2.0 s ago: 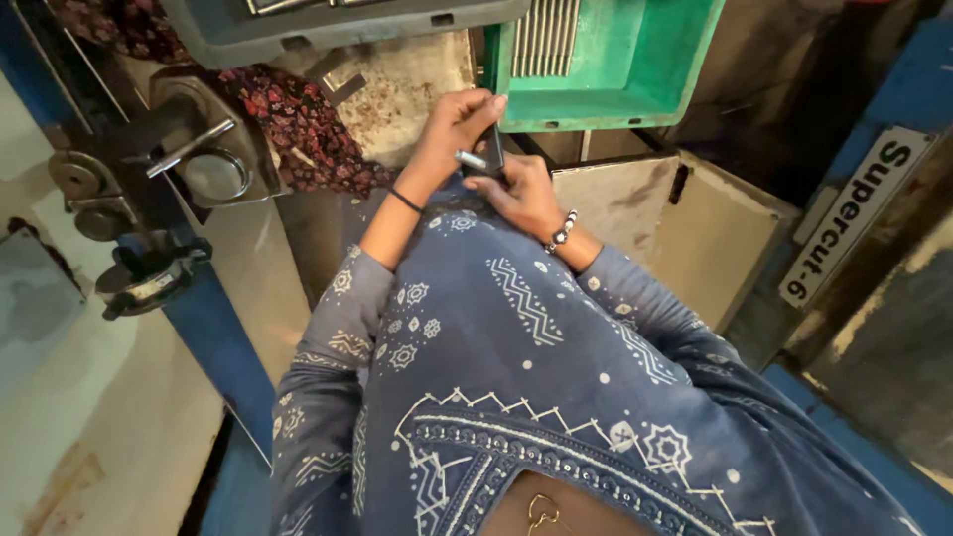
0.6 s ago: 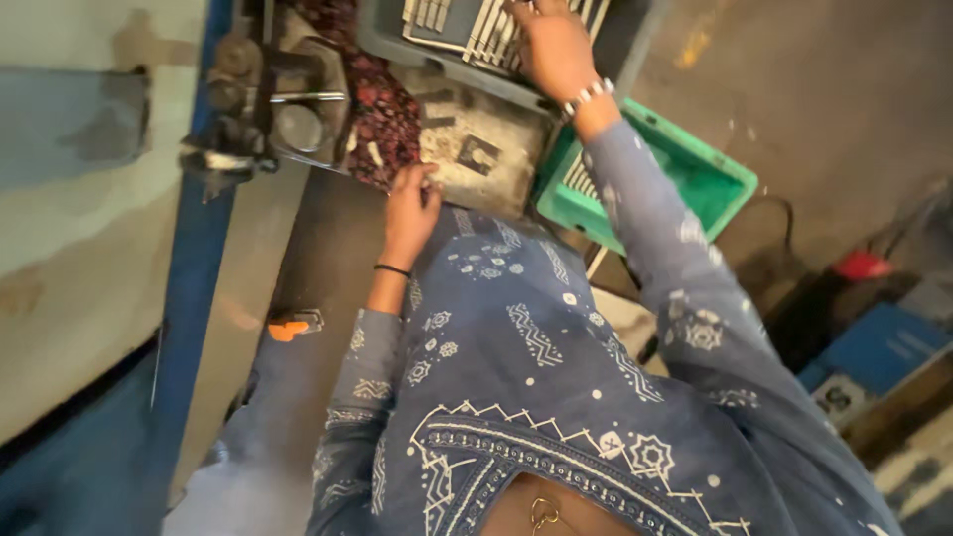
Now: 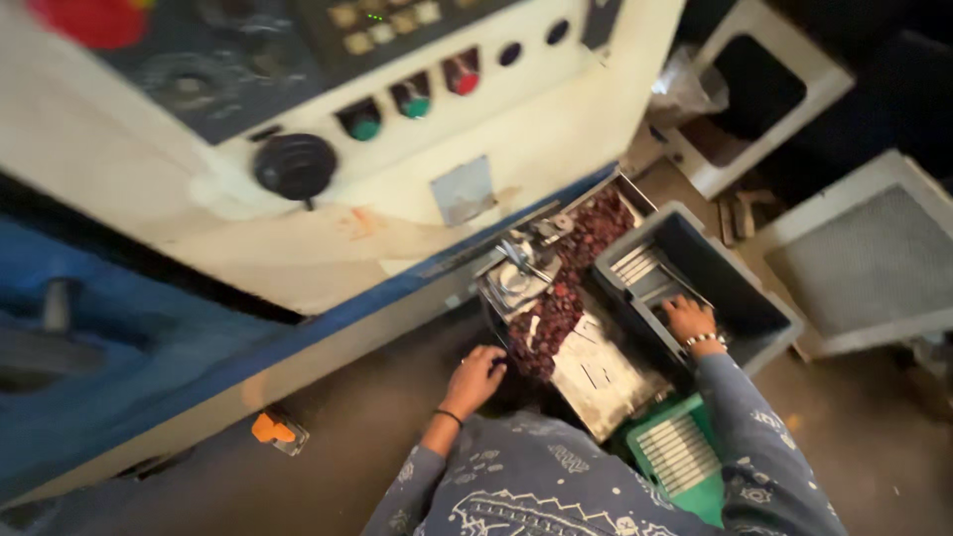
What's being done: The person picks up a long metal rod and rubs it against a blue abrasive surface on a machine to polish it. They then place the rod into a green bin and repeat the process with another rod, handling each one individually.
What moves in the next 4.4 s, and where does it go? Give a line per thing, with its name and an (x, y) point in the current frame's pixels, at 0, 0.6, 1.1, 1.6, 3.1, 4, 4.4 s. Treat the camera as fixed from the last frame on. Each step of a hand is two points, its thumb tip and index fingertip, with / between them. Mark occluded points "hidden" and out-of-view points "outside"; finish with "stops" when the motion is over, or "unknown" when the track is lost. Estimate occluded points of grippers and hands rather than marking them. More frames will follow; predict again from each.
blue sliding machine door with steel handle: (82, 350) (82, 350) (82, 350) (82, 350) outside outside outside
steel rod with narrow tip: hidden hidden hidden (665, 289) (122, 330) (100, 352) (83, 399)
left hand: (510, 360)/(508, 345) (493, 374)/(489, 362) (523, 371)/(519, 357) (517, 376)/(516, 362) (9, 374)/(9, 367) (87, 360)/(78, 339) outside
right hand: (654, 307)/(645, 288) (640, 317)/(661, 281) (643, 301)/(659, 284) (633, 267)/(642, 261) (87, 314)/(98, 262) (78, 359)/(67, 356) (45, 397)/outside

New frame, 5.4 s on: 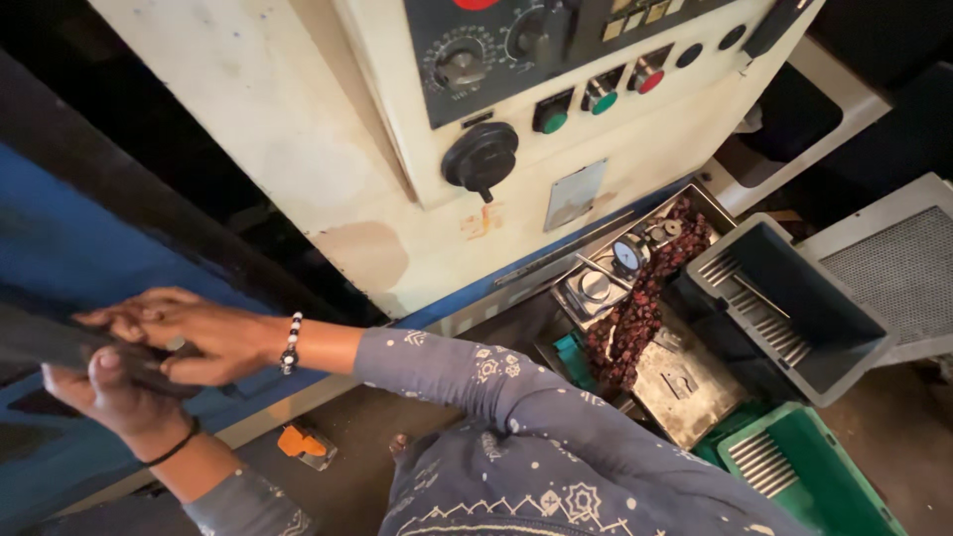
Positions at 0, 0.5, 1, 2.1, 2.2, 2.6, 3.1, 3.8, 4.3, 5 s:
blue sliding machine door with steel handle: (97, 298) (157, 279) (109, 271) (126, 301) (125, 301) (127, 296) (131, 295) (116, 329) (118, 350) (140, 289)
steel rod with narrow tip: (198, 366) (250, 347) (260, 348) (274, 351) (274, 352) (277, 351) (278, 352) (291, 347) (300, 333) (272, 352)
left hand: (113, 354)/(109, 331) (186, 306)/(165, 294) (203, 309)/(184, 293) (226, 300)/(197, 281) (226, 300)/(198, 282) (230, 302)/(201, 280) (234, 300)/(204, 281) (256, 296)/(212, 271) (271, 290)/(221, 259) (252, 312)/(197, 282)
right hand: (158, 374)/(95, 356) (206, 349)/(161, 309) (215, 346)/(169, 307) (237, 341)/(194, 295) (237, 341)/(194, 298) (241, 335)/(201, 284) (244, 338)/(201, 284) (264, 319)/(246, 302) (274, 313)/(245, 271) (232, 338)/(208, 304)

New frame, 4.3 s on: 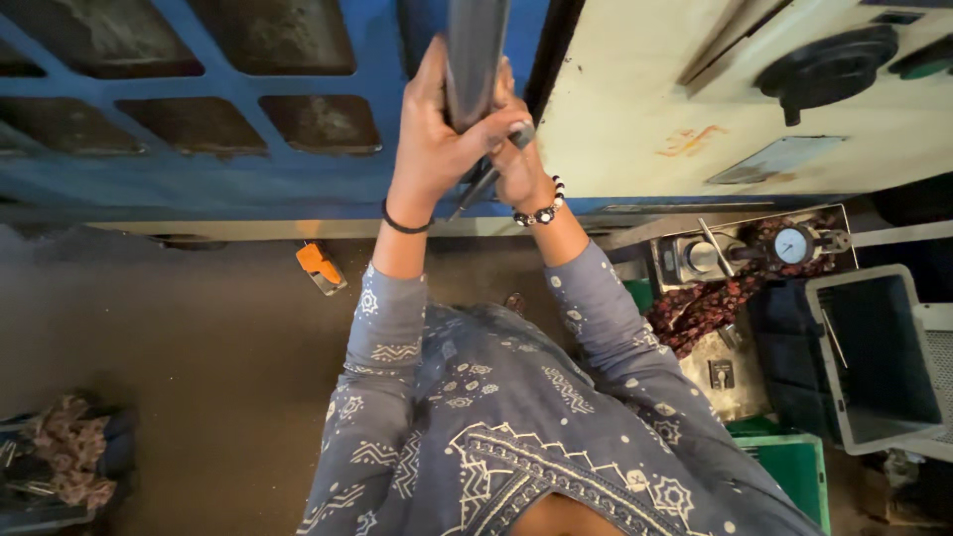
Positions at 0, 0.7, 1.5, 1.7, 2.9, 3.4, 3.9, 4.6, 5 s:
blue sliding machine door with steel handle: (283, 97) (357, 42) (333, 23) (329, 24) (335, 32) (334, 32) (328, 32) outside outside
steel rod with narrow tip: (491, 171) (453, 177) (444, 173) (445, 176) (449, 177) (451, 180) (452, 181) (471, 189) (486, 188)
left hand: (521, 114)/(484, 52) (470, 126)/(422, 64) (449, 104)/(418, 56) (452, 105)/(420, 57) (459, 103)/(429, 49) (458, 108)/(427, 59) (460, 112)/(425, 59) (488, 132)/(472, 87) (510, 129)/(497, 89)
right hand: (492, 139)/(460, 77) (427, 143)/(420, 95) (416, 142)/(402, 69) (418, 142)/(400, 78) (422, 139)/(413, 64) (424, 143)/(414, 66) (430, 142)/(415, 69) (478, 159)/(450, 106) (495, 151)/(467, 90)

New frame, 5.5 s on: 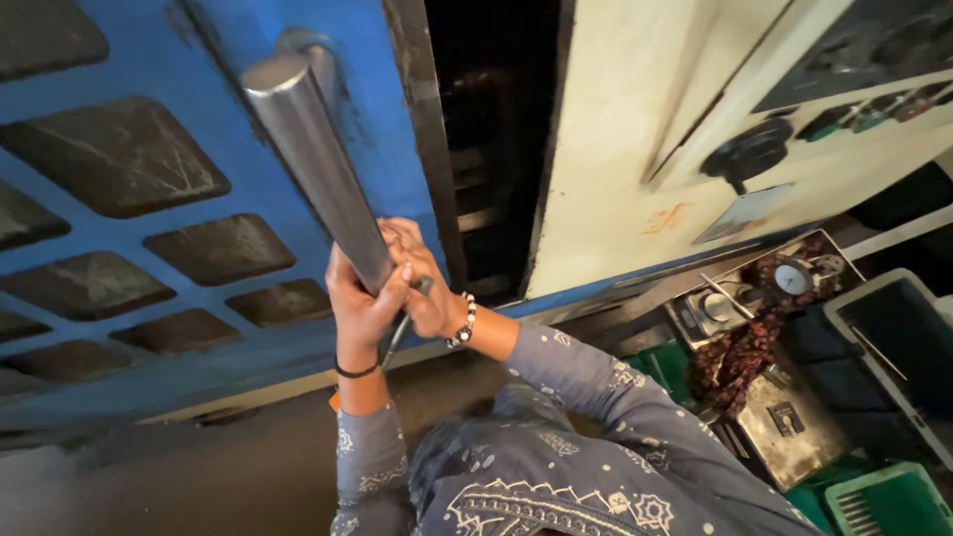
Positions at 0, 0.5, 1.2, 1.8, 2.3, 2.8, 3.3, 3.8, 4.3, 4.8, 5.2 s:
blue sliding machine door with steel handle: (216, 201) (184, 233) (183, 266) (283, 253) (274, 230) (278, 234) (303, 249) (318, 237) (332, 238) (326, 238) (323, 231)
steel rod with narrow tip: (404, 322) (371, 328) (352, 328) (440, 291) (467, 274) (449, 277) (438, 289) stops
left hand: (404, 267)/(384, 236) (335, 283)/(309, 260) (308, 266)/(285, 253) (416, 233)/(390, 220) (464, 213)/(444, 201) (446, 208)/(422, 188) (433, 216)/(409, 193) (419, 220)/(388, 195) (414, 225)/(381, 199) (417, 225)/(388, 205) (418, 223)/(390, 206)
right hand: (403, 284)/(366, 237) (346, 314)/(298, 273) (320, 307)/(272, 270) (413, 272)/(383, 247) (453, 224)/(438, 225) (440, 210)/(401, 175) (428, 212)/(393, 180) (409, 232)/(376, 203) (403, 245)/(369, 224) (403, 249)/(369, 223) (410, 251)/(373, 221)

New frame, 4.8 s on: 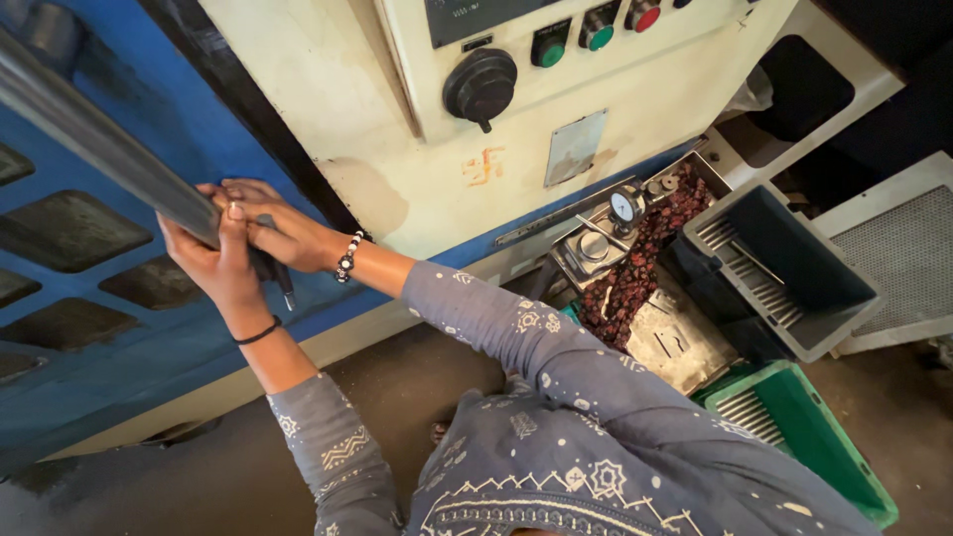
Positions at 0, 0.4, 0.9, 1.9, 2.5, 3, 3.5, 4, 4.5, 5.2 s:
blue sliding machine door with steel handle: (134, 231) (127, 225) (149, 223) (160, 230) (135, 209) (121, 202) (83, 229) outside outside outside
steel rod with narrow tip: (278, 268) (279, 265) (273, 271) (280, 279) (290, 281) (281, 287) (234, 301) (187, 320) (196, 308) (182, 336)
left hand: (235, 204)/(200, 189) (235, 202)/(202, 189) (226, 211)/(189, 199) (231, 219)/(198, 209) (260, 217)/(223, 199) (268, 222)/(236, 198) (217, 236)/(181, 211) (151, 266)/(111, 240) (174, 299)/(140, 271) (185, 348)/(159, 330)
right hand: (229, 229)/(191, 211) (237, 231)/(194, 207) (213, 239)/(181, 215) (226, 248)/(191, 216) (264, 247)/(233, 234) (264, 242)/(226, 205) (211, 257)/(176, 214) (154, 286)/(119, 246) (168, 306)/(136, 279) (153, 338)/(127, 329)

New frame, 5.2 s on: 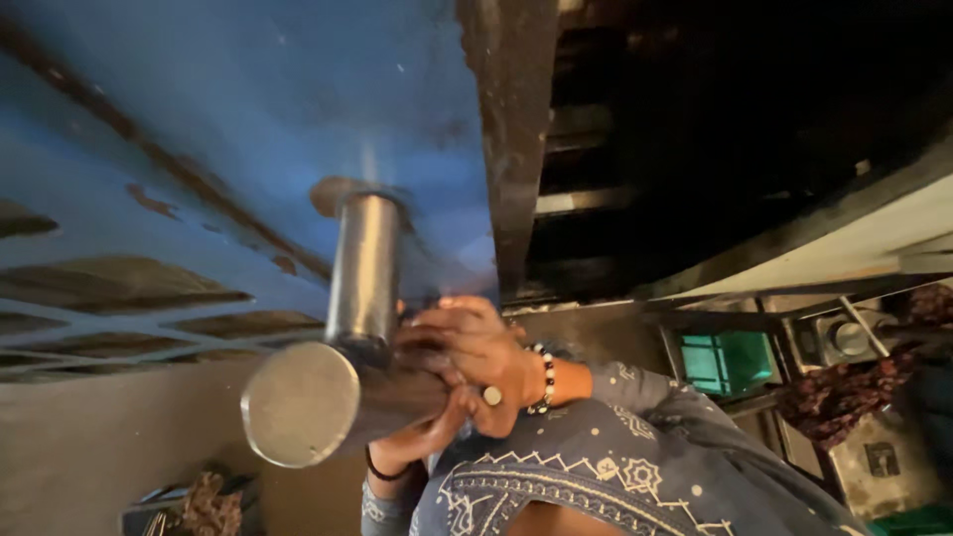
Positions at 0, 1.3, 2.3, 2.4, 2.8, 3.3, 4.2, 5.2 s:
blue sliding machine door with steel handle: (268, 186) (269, 210) (270, 239) (271, 237) (275, 246) (266, 274) (284, 495) (284, 360)
steel rod with narrow tip: (491, 398) (565, 239) hidden hidden hidden (405, 126) (421, 98) (408, 141)
left hand: (466, 390)/(453, 370) (413, 368)/(410, 375) (400, 355)/(397, 359) (398, 360)/(386, 363) (399, 367)/(379, 375) (399, 373)/(383, 386) (395, 469)/(344, 526) (382, 391)/(353, 411)
right hand: (464, 394)/(423, 360) (566, 233)/(560, 229) (381, 94)/(370, 110) (381, 89)/(365, 101) (417, 59)/(385, 54) (415, 45)/(392, 78) (386, 89)/(416, 54) (384, 165)/(388, 89)

